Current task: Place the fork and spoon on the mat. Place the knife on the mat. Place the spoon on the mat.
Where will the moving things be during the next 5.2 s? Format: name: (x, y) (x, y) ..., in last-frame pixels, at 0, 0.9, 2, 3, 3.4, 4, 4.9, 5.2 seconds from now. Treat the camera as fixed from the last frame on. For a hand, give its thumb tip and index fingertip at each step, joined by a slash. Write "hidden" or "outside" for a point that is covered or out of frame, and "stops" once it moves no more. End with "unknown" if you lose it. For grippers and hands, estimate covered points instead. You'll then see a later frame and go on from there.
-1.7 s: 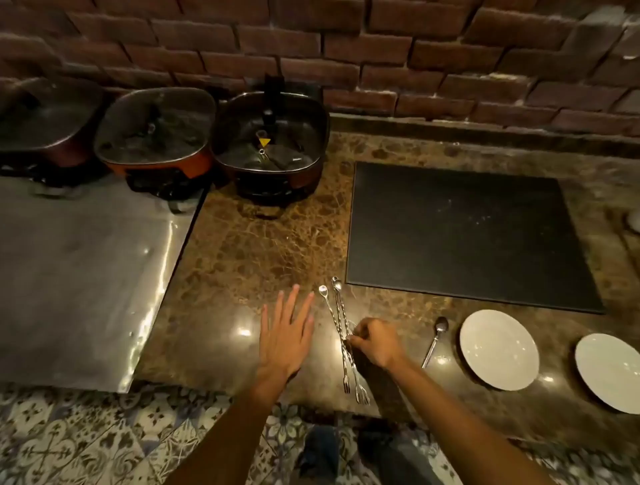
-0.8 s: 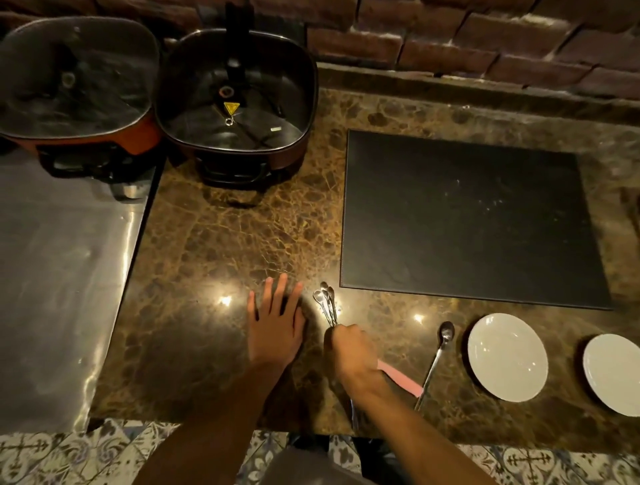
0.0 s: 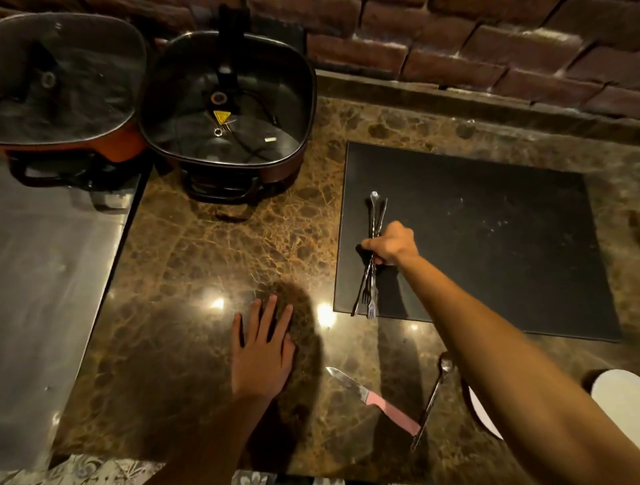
twisted metal bar spoon with fork end: (372, 249) (376, 234) stops
pink-handled knife: (373, 399) (372, 399) (445, 252) (433, 250) stops
plain metal spoon: (433, 398) (433, 398) (433, 398) (437, 400) (435, 407) (478, 346) (480, 254) (480, 255)
left hand: (285, 336)/(283, 305) (284, 336)/(283, 307) (321, 313)/(314, 288) (323, 313)/(316, 285) (326, 314)/(317, 286) (408, 357)/(389, 328) (421, 355)/(395, 325) (422, 356)/(398, 325)
right hand: (363, 244)/(374, 251) (368, 414)/(378, 398) (436, 255)/(446, 266) (439, 367)/(444, 375) (426, 398)/(431, 409) (476, 350)/(482, 358) (486, 251)/(483, 257) (499, 266)/(503, 274)

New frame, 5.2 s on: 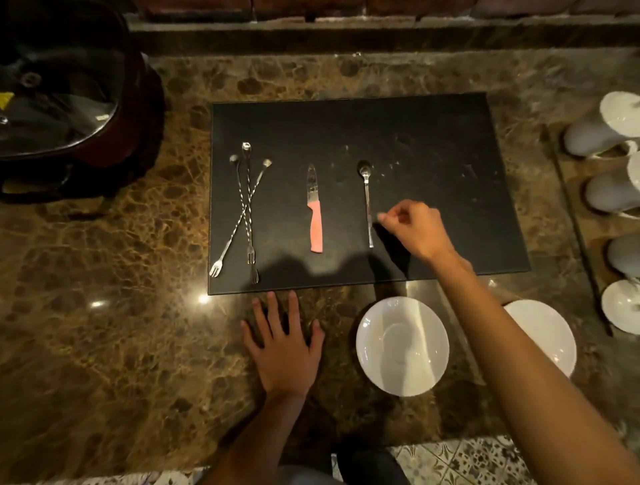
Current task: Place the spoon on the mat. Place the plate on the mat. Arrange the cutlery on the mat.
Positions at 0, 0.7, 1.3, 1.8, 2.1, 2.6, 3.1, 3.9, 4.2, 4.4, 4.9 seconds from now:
white saucer with center ring: (402, 346) (408, 337) (444, 163) (439, 149) stops
small white plate: (537, 340) (537, 340) (537, 340) (537, 340) (536, 347) (465, 242) (455, 231) stops
left hand: (313, 324)/(288, 297) (317, 324)/(287, 300) (387, 314)/(347, 295) (387, 314)/(347, 295) (393, 313)/(349, 293) (394, 312)/(349, 291) (393, 313)/(349, 290) (187, 263)/(185, 237) (190, 220)/(191, 196) (194, 210)/(194, 188) (198, 212)/(194, 189)
right hand: (379, 214)/(386, 221) (431, 303)/(428, 303) (474, 179)/(472, 188) (483, 186)/(481, 188) (529, 313)/(534, 317) (501, 246)/(497, 252) (491, 233)/(498, 239) (299, 257)/(294, 257) (254, 217)/(253, 218) (241, 204)/(251, 202) (241, 215)/(245, 218)

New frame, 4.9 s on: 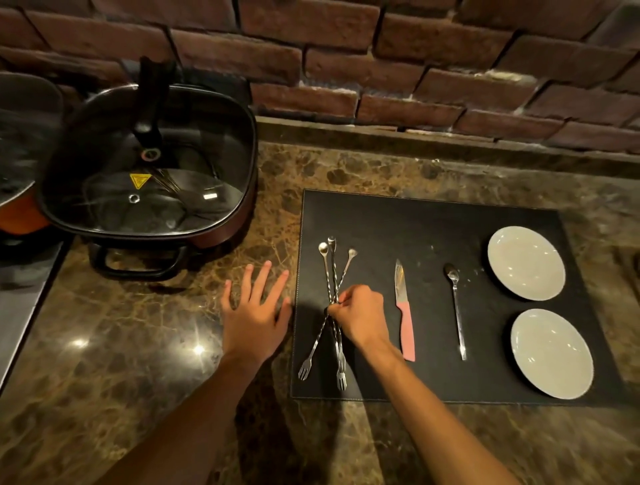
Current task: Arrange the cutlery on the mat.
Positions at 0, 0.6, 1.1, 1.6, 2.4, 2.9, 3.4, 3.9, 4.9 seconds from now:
twisted metal bar spoon with fork end: (328, 313) (328, 313) (328, 313) (329, 311) (312, 318) (312, 311) (310, 313) (307, 317) (306, 310)
twisted metal bar spoon with fork end: (337, 305) (375, 313) (366, 318) stops
right hand: (333, 309)/(337, 314) (373, 316)/(378, 326) (370, 317)/(372, 322) (337, 298)/(339, 300) (304, 293)/(310, 307) (312, 303)/(309, 306) (316, 298)/(311, 305) (312, 301)/(312, 304) (312, 299)/(310, 310)

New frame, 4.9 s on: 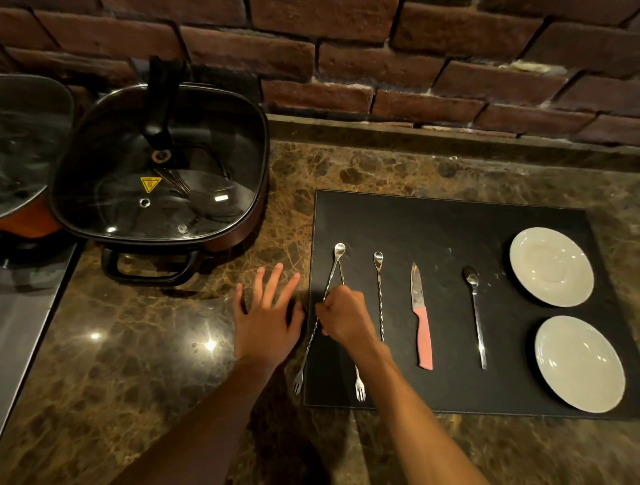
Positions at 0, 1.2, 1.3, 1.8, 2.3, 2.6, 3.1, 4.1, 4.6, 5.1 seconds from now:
right hand: (325, 304)/(324, 316) (326, 297)/(328, 307) (344, 303)/(347, 298) (361, 318)/(356, 317) (360, 315)/(358, 314) (365, 312)/(365, 313) (388, 323)/(387, 317) (423, 325)/(432, 327) (426, 323)/(436, 328) (426, 321)/(431, 329)

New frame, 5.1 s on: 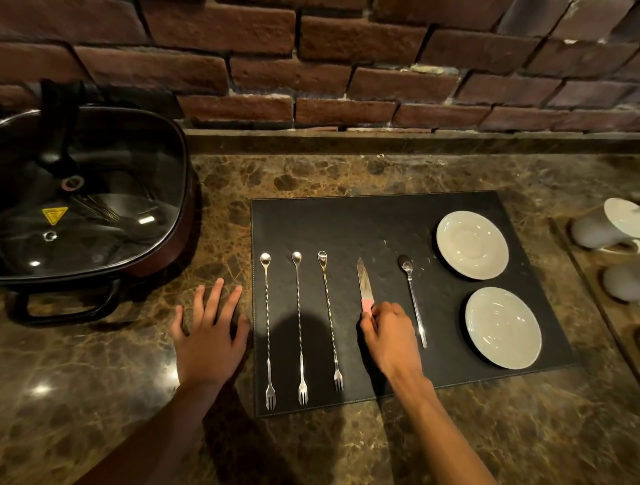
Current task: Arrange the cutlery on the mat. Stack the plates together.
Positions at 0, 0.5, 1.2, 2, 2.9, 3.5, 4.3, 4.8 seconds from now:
small white plate: (503, 328) (503, 328) (503, 328) (503, 328) (503, 328) (505, 327) (487, 255) (478, 247)
left hand: (240, 317)/(234, 290) (243, 316)/(235, 288) (245, 317)/(235, 289) (245, 317)/(235, 289) (396, 349)/(392, 346) (482, 337)/(458, 319) (459, 262)/(448, 246) (456, 253)/(445, 236)
right hand: (367, 312)/(373, 319) (410, 304)/(419, 302) (417, 312)/(422, 316) (410, 317)/(417, 309) (507, 356)/(506, 334) (544, 333)/(538, 322) (520, 256)/(512, 255) (509, 249)/(504, 249)

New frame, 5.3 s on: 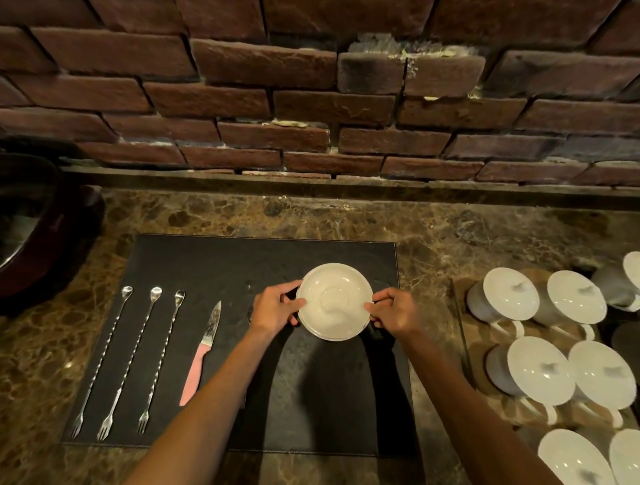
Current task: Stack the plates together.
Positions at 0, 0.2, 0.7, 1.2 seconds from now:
white saucer with center ring: (335, 298) (335, 298) (340, 325) (331, 363)
small white plate: (335, 302) (335, 302) (340, 326) (331, 361)
left hand: (304, 302)/(300, 279) (303, 296)/(293, 280) (302, 321)/(304, 316) (293, 359)/(294, 350)
right hand: (365, 305)/(372, 304) (368, 297)/(370, 294) (376, 324)/(370, 320) (369, 361)/(361, 353)

